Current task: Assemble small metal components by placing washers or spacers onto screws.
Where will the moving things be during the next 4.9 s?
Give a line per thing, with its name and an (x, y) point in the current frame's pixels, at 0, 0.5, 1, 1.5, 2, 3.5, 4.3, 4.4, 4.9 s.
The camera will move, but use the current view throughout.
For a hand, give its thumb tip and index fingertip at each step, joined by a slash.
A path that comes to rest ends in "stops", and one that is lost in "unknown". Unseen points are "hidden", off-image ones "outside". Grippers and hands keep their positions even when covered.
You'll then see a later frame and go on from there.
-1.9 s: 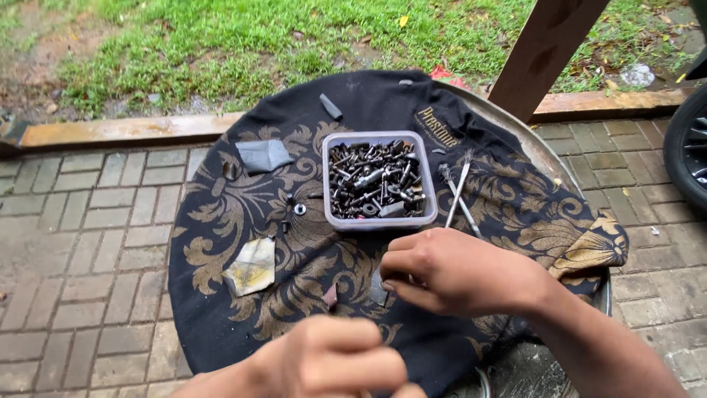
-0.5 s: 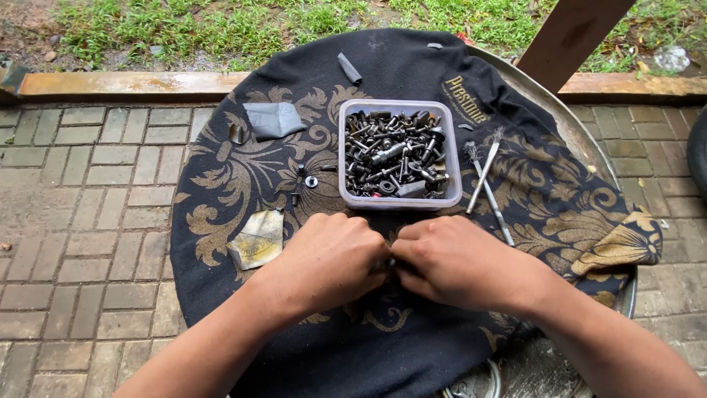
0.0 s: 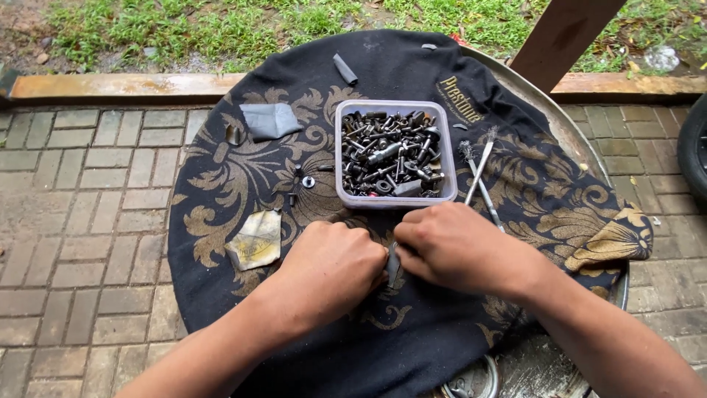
gray sandpaper strip with pale backing: (392, 268) (393, 265) (394, 262) (395, 264) (396, 264) (395, 264) (395, 269) (396, 265) (404, 285)
left hand: (377, 261)/(357, 270) (379, 265)/(357, 272) (383, 269)/(357, 268) (381, 271)/(357, 265) (380, 267)/(358, 266) (381, 264)/(360, 265) (379, 265)/(362, 263) (382, 266)/(359, 263) (418, 253)/(396, 245)
right hand: (401, 251)/(413, 252) (398, 249)/(421, 250) (396, 253)/(417, 254) (400, 247)/(418, 249) (399, 245)/(415, 248) (396, 250)/(412, 251) (397, 259)/(415, 258) (398, 239)/(416, 244) (442, 198)/(418, 206)

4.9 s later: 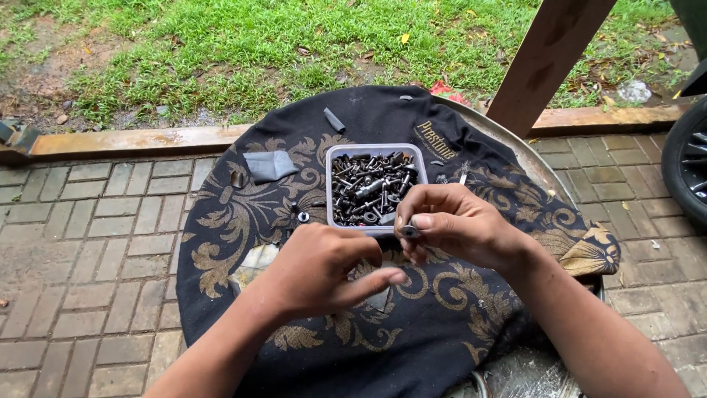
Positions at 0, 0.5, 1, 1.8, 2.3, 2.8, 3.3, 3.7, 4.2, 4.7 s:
silver round-head Phillips screw: (409, 231) (391, 248) (386, 241) (384, 247) (382, 252) (376, 263) (362, 299) (348, 333) (379, 272) (380, 251)
left hand: (398, 270)/(380, 265) (392, 254)/(374, 262) (391, 251)/(373, 261) (384, 250)/(366, 263) (353, 209)/(353, 239) (362, 212)/(349, 245) (366, 254)/(364, 200) (336, 215)/(328, 164) (334, 181)/(338, 216) (342, 193)/(364, 190)
right hand: (415, 221)/(396, 229) (398, 235)/(380, 245) (392, 237)/(376, 247) (379, 249)/(368, 257) (391, 240)/(378, 250) (386, 248)/(374, 262) (367, 287)/(365, 293) (367, 325)/(348, 323) (387, 270)/(368, 267) (386, 244)/(371, 256)

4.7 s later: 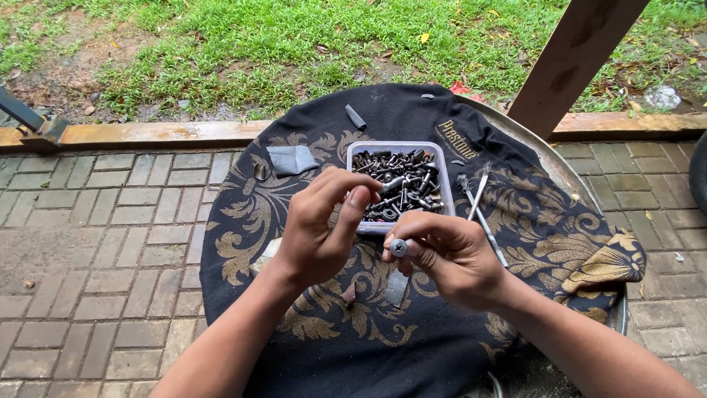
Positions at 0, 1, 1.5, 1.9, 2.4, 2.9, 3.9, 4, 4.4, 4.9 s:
silver round-head Phillips screw: (398, 248) (404, 241) (407, 242) (404, 242) (405, 239) (400, 242) (402, 241) (402, 242) (402, 242) (393, 230)
left hand: (362, 188)/(383, 187) (401, 241)/(398, 234) (398, 241)/(399, 239) (398, 244)/(400, 234) (401, 246)/(402, 231) (407, 248)/(406, 234) (405, 245)/(401, 235) (404, 245)/(402, 236) (400, 245)/(406, 237) (391, 234)/(397, 220)
right hand: (403, 241)/(388, 253) (404, 237)/(387, 236) (410, 237)/(396, 235) (409, 240)/(400, 239) (409, 242)/(398, 237) (403, 244)/(399, 235) (400, 238)/(395, 232) (401, 238)/(396, 235) (398, 238)/(394, 233) (401, 234)/(394, 226)

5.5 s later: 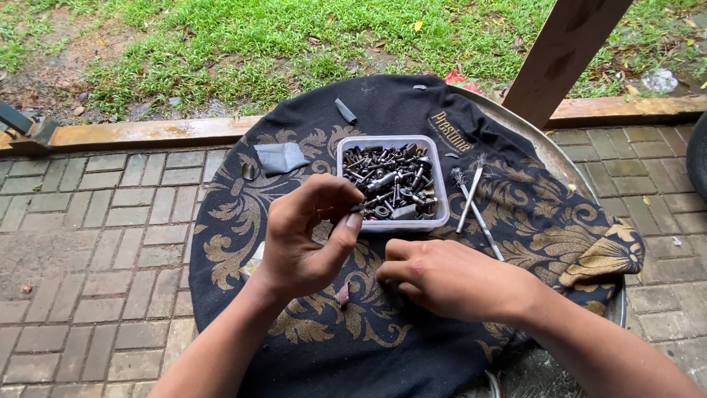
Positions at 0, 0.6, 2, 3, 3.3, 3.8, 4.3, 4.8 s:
silver round-head Phillips screw: (357, 208) (399, 224) (401, 236) (404, 241) stops
gray sandpaper strip with pale backing: (408, 257) (425, 223) (405, 218) (407, 221) (402, 232) (409, 225) stops
left hand: (357, 211)/(363, 196) (395, 242)/(398, 220) (391, 241)/(394, 236) (394, 248)/(396, 241) (392, 249)/(395, 241) (397, 252)/(397, 247) stops
right hand: (405, 286)/(391, 283) (424, 243)/(429, 230) (420, 260)/(411, 233) (423, 257)/(414, 232) (412, 277)/(408, 249) (423, 264)/(416, 239) (419, 275)/(410, 252) (423, 270)/(415, 240)

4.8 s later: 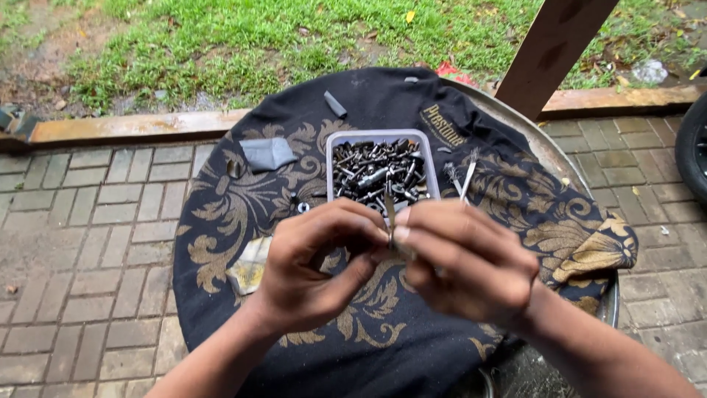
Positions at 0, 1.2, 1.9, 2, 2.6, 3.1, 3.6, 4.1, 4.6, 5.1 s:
left hand: (381, 248)/(381, 244) (379, 243)/(382, 239) (379, 242)/(387, 241) (379, 244)/(389, 240) (390, 247)/(392, 250) (383, 241)/(365, 236) (377, 245)/(359, 240) (379, 245)/(363, 238) (384, 251)/(348, 249) (382, 253)/(351, 247)

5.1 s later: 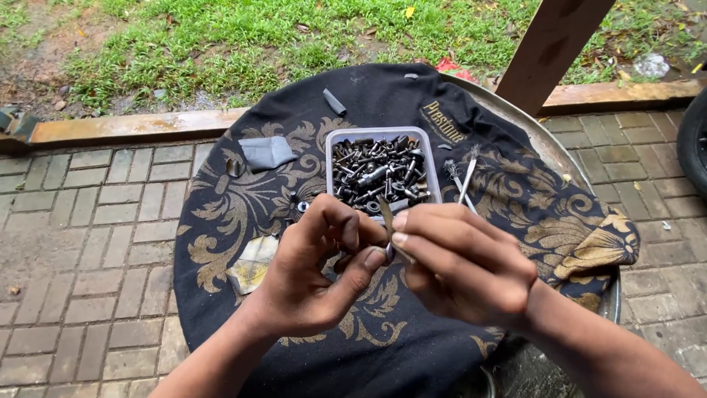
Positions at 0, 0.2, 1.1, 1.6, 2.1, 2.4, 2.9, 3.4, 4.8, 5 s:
gray sandpaper strip with pale backing: (388, 222) (389, 221) (388, 225) (382, 235) (387, 222) (382, 231) (385, 224) (382, 232) (411, 211) (403, 218)
left hand: (378, 254)/(346, 248) (377, 253)/(345, 247) (376, 252)/(345, 249) (373, 255)/(344, 252) (377, 256)/(347, 252) (376, 254)/(352, 251) (374, 247)/(350, 245) (370, 246)/(352, 246) (375, 251)/(363, 234) (376, 253)/(357, 240)
right hand: (411, 270)/(400, 240) (409, 268)/(399, 241) (406, 274)/(395, 249) (395, 298)/(393, 268) (407, 265)/(394, 243) (404, 292)/(394, 260) (403, 271)/(394, 245) (393, 296)/(395, 269) (427, 233)/(424, 223) (420, 256)/(415, 240)

